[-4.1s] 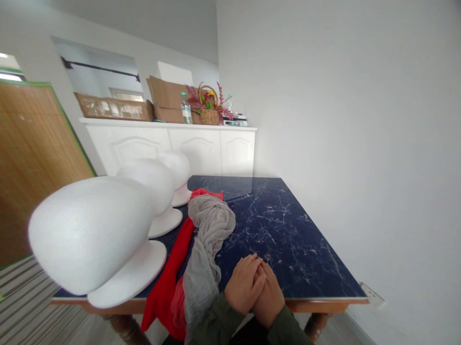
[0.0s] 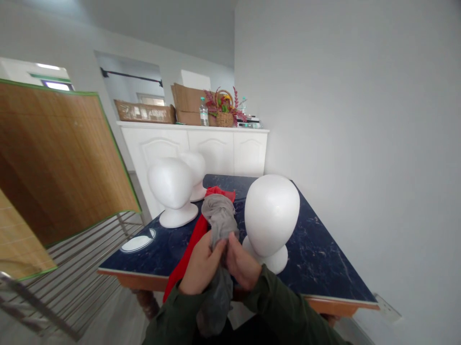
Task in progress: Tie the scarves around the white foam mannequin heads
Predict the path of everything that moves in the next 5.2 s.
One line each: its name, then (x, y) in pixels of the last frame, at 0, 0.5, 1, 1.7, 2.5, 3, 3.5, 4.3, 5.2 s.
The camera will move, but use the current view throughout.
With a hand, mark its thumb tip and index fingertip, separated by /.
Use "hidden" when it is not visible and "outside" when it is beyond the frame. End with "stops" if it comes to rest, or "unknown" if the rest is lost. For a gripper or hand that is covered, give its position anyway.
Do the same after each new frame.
grey scarf: (220, 244) (224, 234) (235, 128) (253, 157) (256, 163) (299, 257) (286, 266) (282, 270) (275, 276)
left hand: (221, 240)/(224, 227) (225, 257)/(230, 255) (193, 209)/(162, 199) unknown

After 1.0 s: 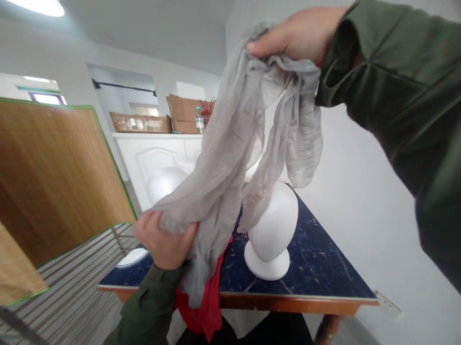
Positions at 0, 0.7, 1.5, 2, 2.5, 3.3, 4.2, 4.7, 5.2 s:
grey scarf: (234, 139) (252, 165) (254, 169) (301, 259) (289, 269) (285, 273) (278, 279) (273, 275) (276, 284)
right hand: (324, 30)/(296, 62) (295, 68)/(311, 95) unknown

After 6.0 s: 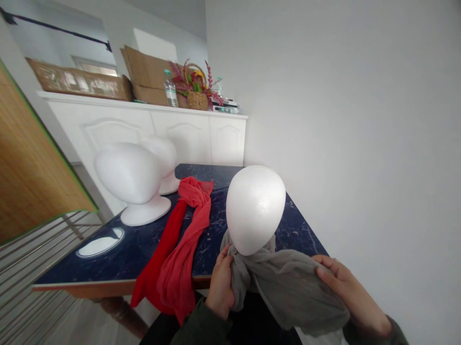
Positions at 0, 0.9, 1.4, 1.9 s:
white foam mannequin head: (255, 213) (255, 213) (293, 183) (277, 159)
grey scarf: (274, 278) (243, 269) (288, 236) (278, 179)
left hand: (236, 257)/(232, 244) (228, 253)/(226, 235) unknown
right hand: (312, 263)/(303, 265) (246, 272)/(267, 237) (299, 229)/(292, 206) (284, 180)/(280, 170)

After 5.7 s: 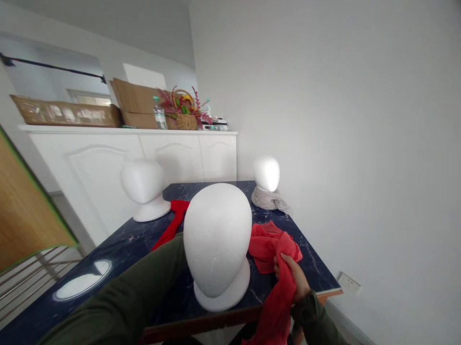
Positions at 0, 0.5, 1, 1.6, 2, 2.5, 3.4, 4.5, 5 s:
coral pink scarf: (277, 257) (273, 255) (267, 281) (254, 300) (252, 300) (254, 312) (211, 308) (206, 313) (208, 312)
right hand: (279, 253)/(276, 261) (273, 255)/(270, 266) (255, 245)/(251, 249) (246, 281)/(251, 270) (245, 296)/(254, 277) (244, 320)/(243, 323) (225, 291)/(221, 281) (214, 301)/(214, 293) (211, 304)/(213, 306)

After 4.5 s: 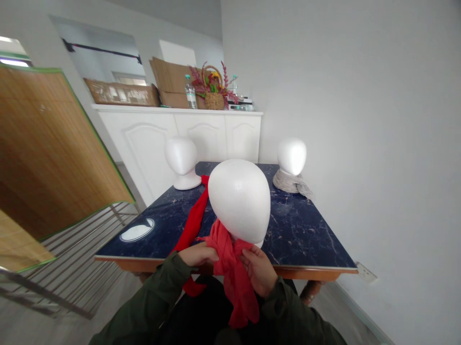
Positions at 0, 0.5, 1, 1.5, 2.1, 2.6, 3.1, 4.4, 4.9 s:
white foam mannequin head: (240, 204) (240, 204) (240, 204) (240, 204) (240, 204) (240, 204) (237, 204) (304, 175) (304, 174)
coral pink scarf: (232, 261) (233, 261) (233, 255) (235, 251) (231, 248) (217, 250) (228, 254) (289, 211) (290, 211)
right hand: (242, 250)/(241, 245) (238, 253)/(239, 255) (242, 259)/(242, 255) (249, 256)/(245, 250) (246, 252)/(241, 248) (245, 248)/(243, 238) (243, 249)/(240, 238) (298, 202)/(308, 191) unknown

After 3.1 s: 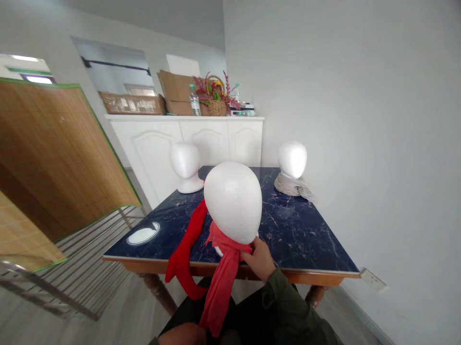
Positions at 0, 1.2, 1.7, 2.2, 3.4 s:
white foam mannequin head: (233, 206) (304, 178) (303, 177) hidden (302, 181)
coral pink scarf: (227, 257) (290, 214) stops
bright red scarf: (189, 240) (189, 240) (189, 240) (189, 240) (240, 226)
left hand: outside (297, 206)/(287, 188) (293, 204)/(288, 191) (279, 233)/(281, 223) (229, 239)/(230, 233)
right hand: (242, 252)/(240, 241) (299, 205)/(308, 194) unknown

